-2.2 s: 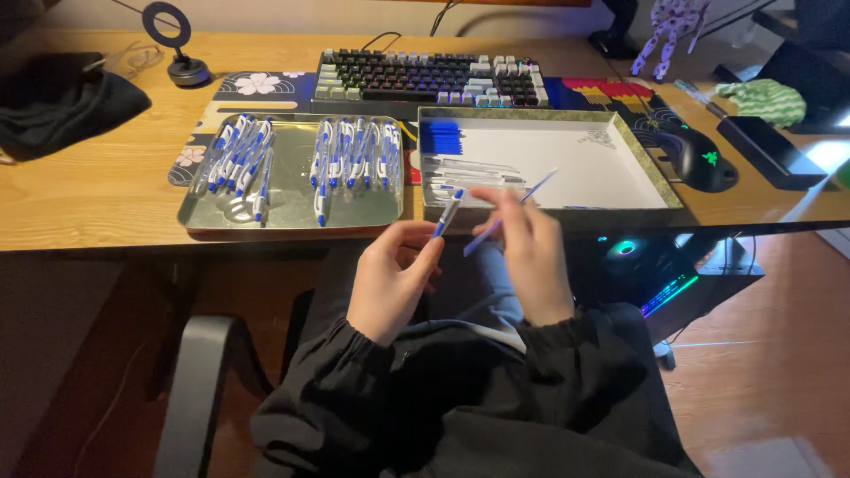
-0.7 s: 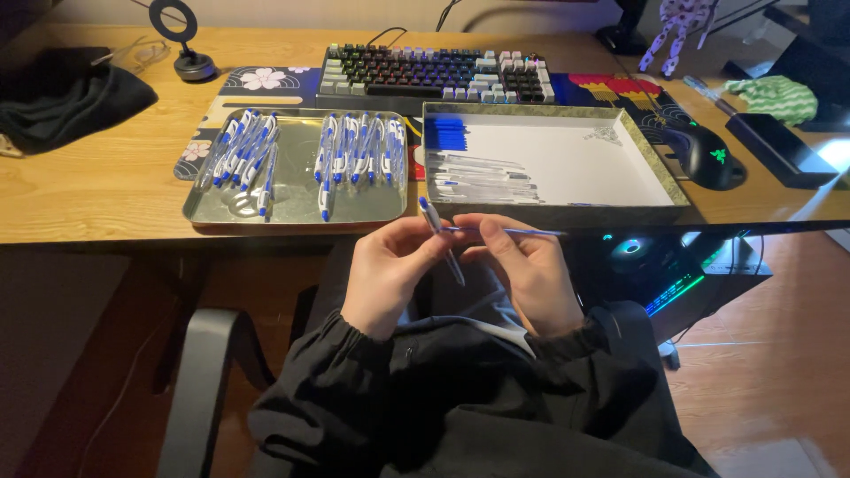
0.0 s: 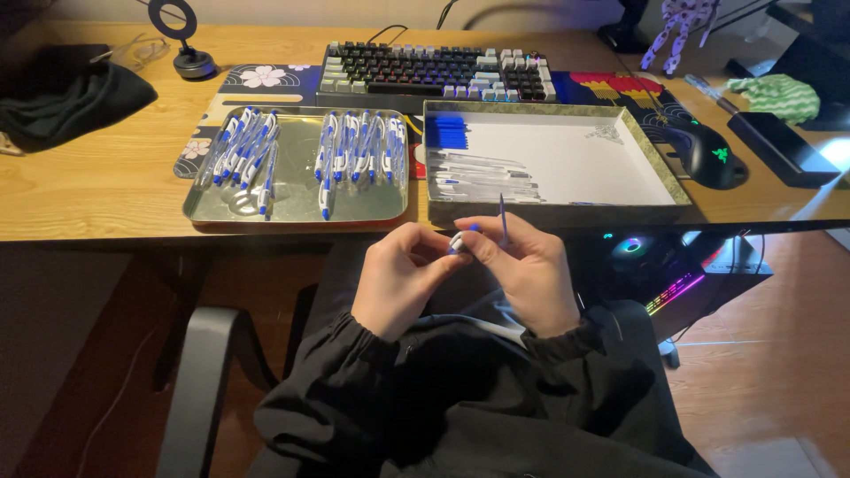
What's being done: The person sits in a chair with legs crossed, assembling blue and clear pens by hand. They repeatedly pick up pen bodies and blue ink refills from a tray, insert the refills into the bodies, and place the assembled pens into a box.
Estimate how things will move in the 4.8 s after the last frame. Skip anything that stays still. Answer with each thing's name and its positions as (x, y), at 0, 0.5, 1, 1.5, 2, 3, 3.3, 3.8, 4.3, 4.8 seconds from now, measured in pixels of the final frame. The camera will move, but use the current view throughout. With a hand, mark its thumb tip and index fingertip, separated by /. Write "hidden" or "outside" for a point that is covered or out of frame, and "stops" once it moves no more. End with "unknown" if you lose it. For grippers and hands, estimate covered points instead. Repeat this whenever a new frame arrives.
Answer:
metal tray of pens: (299, 166) (299, 166) (299, 166) (299, 166) (299, 166) (299, 166) (299, 166) (320, 155) (289, 148) (304, 169)
thin blue ink refill: (503, 223) (579, 207) (517, 137) (430, 132) (464, 137) (514, 200) (521, 211) (560, 198) (589, 186) (596, 192)
clear pen body with white clip: (454, 247) (474, 268) (470, 258) (465, 253) (455, 246) (459, 217) (491, 212) (524, 196) (555, 184) (560, 189)
blue pen plunger: (474, 228) (513, 214) (484, 122) (436, 147) (440, 130) hidden hidden hidden hidden hidden
left hand: (463, 263)/(452, 245) (469, 278)/(470, 270) (468, 276)/(467, 265) (459, 270)/(461, 262) (455, 263)/(453, 254) (417, 216)/(413, 202) (406, 203)/(406, 174) (323, 183)/(310, 212) (275, 173)/(272, 199) (500, 212)/(491, 191)
right hand: (459, 237)/(460, 226) (527, 196)/(513, 195) (480, 127)/(478, 120) (437, 158)/(433, 152) (441, 133)/(438, 132) (474, 214)/(455, 207) (508, 211)/(484, 202) (544, 194)/(523, 189) (572, 182)/(558, 178) (580, 189)/(563, 181)

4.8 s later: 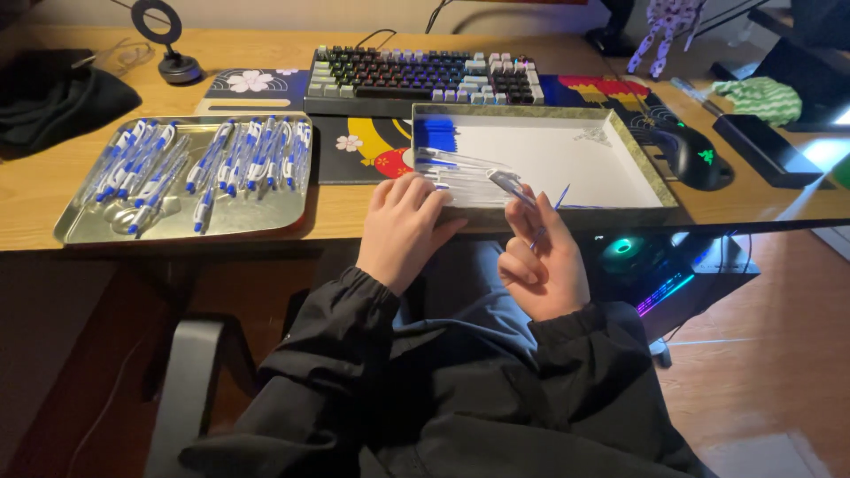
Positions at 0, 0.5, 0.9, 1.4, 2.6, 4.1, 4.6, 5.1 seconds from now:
shallow cardboard box: (538, 165) (490, 162) (486, 168) stops
thin blue ink refill: (559, 202) (572, 206) (549, 209) (550, 211) (455, 152) (536, 111) (534, 139) (568, 153)
clear pen body with white clip: (518, 198) (537, 200) (514, 209) (509, 211) (427, 182) hidden hidden hidden
thin blue ink refill: hidden hidden hidden hidden (470, 213) (457, 203) (490, 146) (542, 166)
left hand: (458, 222)/(444, 199) (414, 226)/(396, 211) (434, 216)/(419, 185) (463, 246)/(465, 234) (466, 260)/(470, 253) (455, 254)/(460, 244) (457, 250)/(468, 240) (446, 252)/(462, 243)
right hand: (541, 198)/(521, 189) (556, 199)/(534, 191) (534, 205)/(512, 200) (499, 214)/(488, 212) (439, 183)/(441, 173) (508, 137)/(506, 122) (487, 163)/(483, 144) (549, 173)/(540, 163)

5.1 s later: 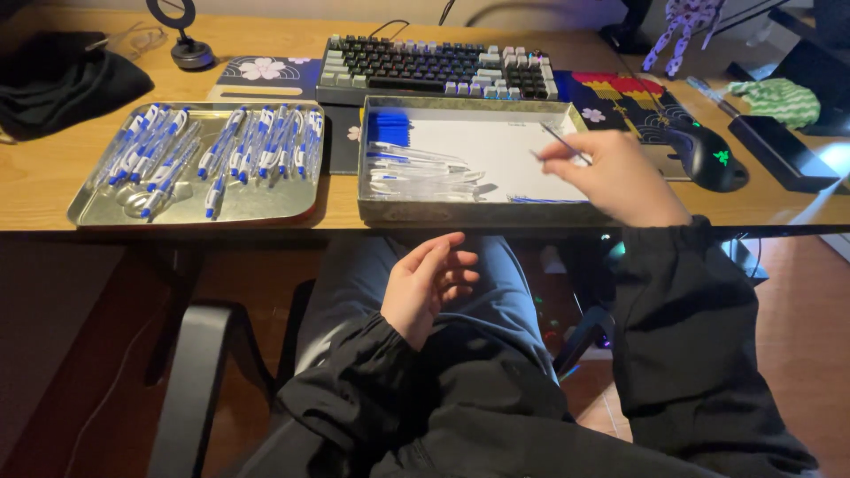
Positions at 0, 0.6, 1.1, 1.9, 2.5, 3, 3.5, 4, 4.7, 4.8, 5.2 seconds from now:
thin blue ink refill: (568, 146) (597, 142) (580, 166) (556, 189) (504, 208) (487, 206) (476, 214) (471, 221) (516, 243) (511, 246) (520, 209)
thin blue ink refill: (542, 158) (554, 204) hidden hidden hidden hidden hidden hidden hidden hidden hidden
clear pen body with white clip: hidden hidden hidden (233, 140) (462, 238) (449, 222) (442, 224) (439, 226) (453, 242) stops
blue pen plunger: hidden hidden hidden hidden hidden (404, 195) (407, 190) (408, 186) (410, 195) (409, 194) (433, 200)
left hand: (445, 245)/(461, 237) (412, 204)/(429, 195) (261, 179)/(244, 177) (246, 126)/(238, 120) (437, 206)/(440, 199) (410, 198)/(411, 192) (442, 215)/(446, 204) (438, 212)/(440, 205) (446, 217)/(446, 210) (439, 219)/(439, 210) (466, 229)/(460, 217)
right hand: (549, 166)/(540, 156) (567, 150)/(562, 158) (569, 154)/(537, 168) (546, 175)/(514, 197) (481, 215)/(465, 246) (475, 219)/(490, 273) (464, 223)/(476, 284) (461, 238)/(461, 286) (465, 228)/(449, 229) (463, 230)/(448, 228) (493, 215)/(476, 216)

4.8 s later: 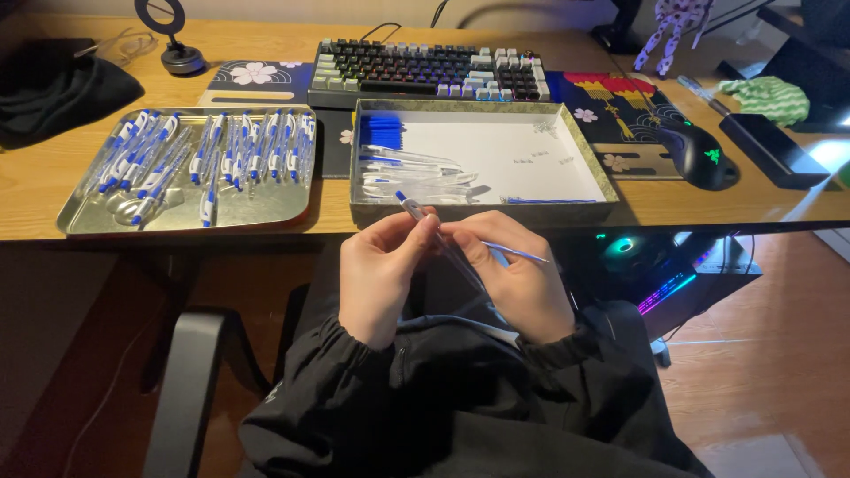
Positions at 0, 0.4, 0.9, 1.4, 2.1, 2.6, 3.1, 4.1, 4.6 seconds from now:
thin blue ink refill: (502, 248) (512, 211) (501, 219) (530, 138) (405, 162) (398, 159) (407, 194) (484, 118) (513, 145)
clear pen body with white clip: (445, 244) (451, 245) (457, 246) (448, 261) (399, 236) (402, 239) (385, 213) (427, 139) (570, 76)
blue pen plunger: (400, 197) (425, 202) (464, 222) (464, 169) (397, 166) (386, 180) (392, 179) (406, 177) (406, 177)
left hand: (431, 221)/(430, 212) (457, 231)/(452, 219) (467, 257)/(462, 244) (456, 255)/(459, 251) (400, 209)/(406, 206) (402, 211)/(408, 207) (367, 192)/(350, 168) (431, 221)/(438, 218) (423, 224)/(437, 223)
right hand: (454, 232)/(439, 230) (484, 217)/(468, 218) (461, 229)/(457, 219) (473, 147)/(460, 150) (401, 169)/(397, 162) (380, 162)/(380, 155) (380, 190)/(368, 192) (424, 144)/(423, 134) (573, 41)/(568, 57)

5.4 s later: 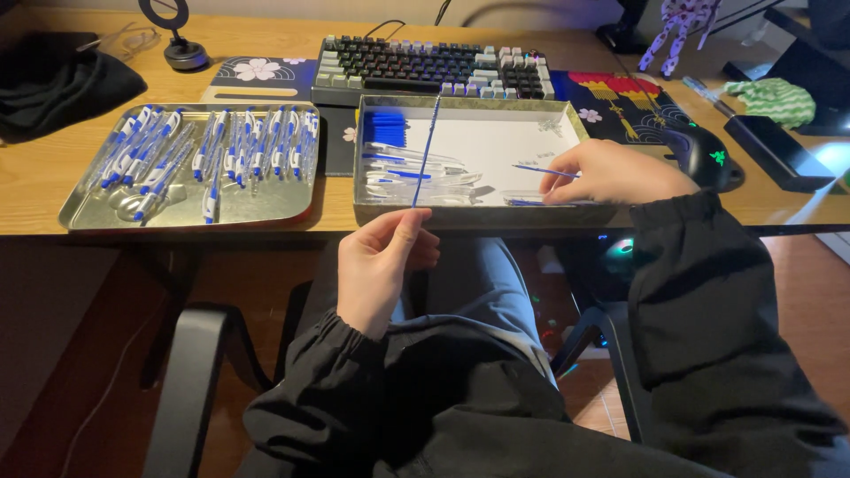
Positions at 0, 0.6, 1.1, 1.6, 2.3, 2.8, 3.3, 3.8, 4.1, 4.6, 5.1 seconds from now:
thin blue ink refill: (547, 171) (544, 176) (542, 177) (542, 175) (531, 168) (464, 151) (424, 159) (483, 87) (458, 115) (505, 79) (540, 106)
clear pen body with white clip: (547, 198) (544, 200) (542, 200) (540, 198) (531, 195) (443, 172) (409, 181) hidden hidden hidden hidden
thin blue ink refill: (426, 151) (426, 153) (424, 152) (424, 152) (415, 151) (366, 145) (382, 146) (423, 163) (420, 169) (424, 164) (498, 98)
left hand: (416, 213)/(429, 214) (416, 215)/(428, 215) (416, 216)/(428, 216) (414, 215)/(427, 216) (408, 213)/(420, 213) (374, 204)/(393, 202) (386, 206)/(404, 205) (413, 219)/(429, 222) (413, 220)/(423, 221) (411, 219)/(425, 223) (406, 214)/(421, 206)
right hand: (548, 200)/(542, 191) (545, 213)/(546, 205) (546, 209)/(549, 205) (540, 210)/(542, 204) (528, 198)/(521, 188) (443, 164)/(439, 162) (403, 175)/(409, 167) (434, 107)/(427, 118) (426, 133)/(419, 140) (456, 101)/(451, 114) (487, 129)/(484, 122)

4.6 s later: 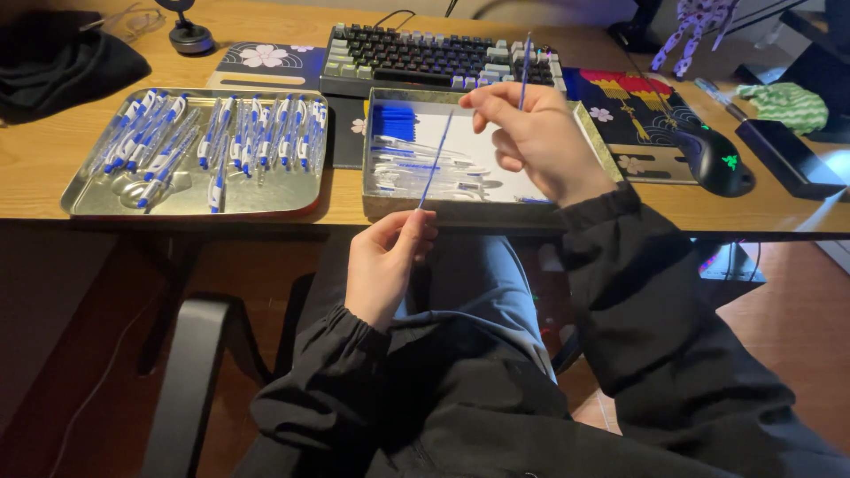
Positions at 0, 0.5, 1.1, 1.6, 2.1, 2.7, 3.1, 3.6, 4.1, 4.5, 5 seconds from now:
thin blue ink refill: (525, 74) (560, 103) (590, 172) (639, 191) (620, 200) (557, 214) (547, 222) (528, 231) (513, 248) (526, 241) (552, 206)
thin blue ink refill: (436, 159) (517, 93) (562, 203) (555, 202) (555, 202) hidden hidden hidden hidden hidden hidden
blue and clear retractable pen: (218, 177) (218, 177) (218, 177) (222, 165) (218, 135) (382, 194) (436, 205) (456, 231) (457, 234) (464, 233) (464, 227)
left hand: (421, 215)/(435, 219) (417, 210)/(432, 202) (336, 180)/(352, 171) (235, 181)/(222, 182) (214, 159)/(203, 142) (385, 172)/(357, 126) (449, 201)/(457, 204) (457, 215)/(460, 196) (439, 205)/(433, 191) (460, 218)/(451, 197) (470, 229)/(466, 214)
right hand: (473, 96)/(467, 109) (505, 125)/(501, 118) (582, 199)/(580, 209) (618, 186)/(575, 206) (610, 183)/(563, 207) (536, 203)/(506, 205) (515, 219)/(482, 217) (499, 218)/(477, 212) (481, 236)/(462, 224) (495, 227)/(474, 218) (552, 194)/(517, 206)

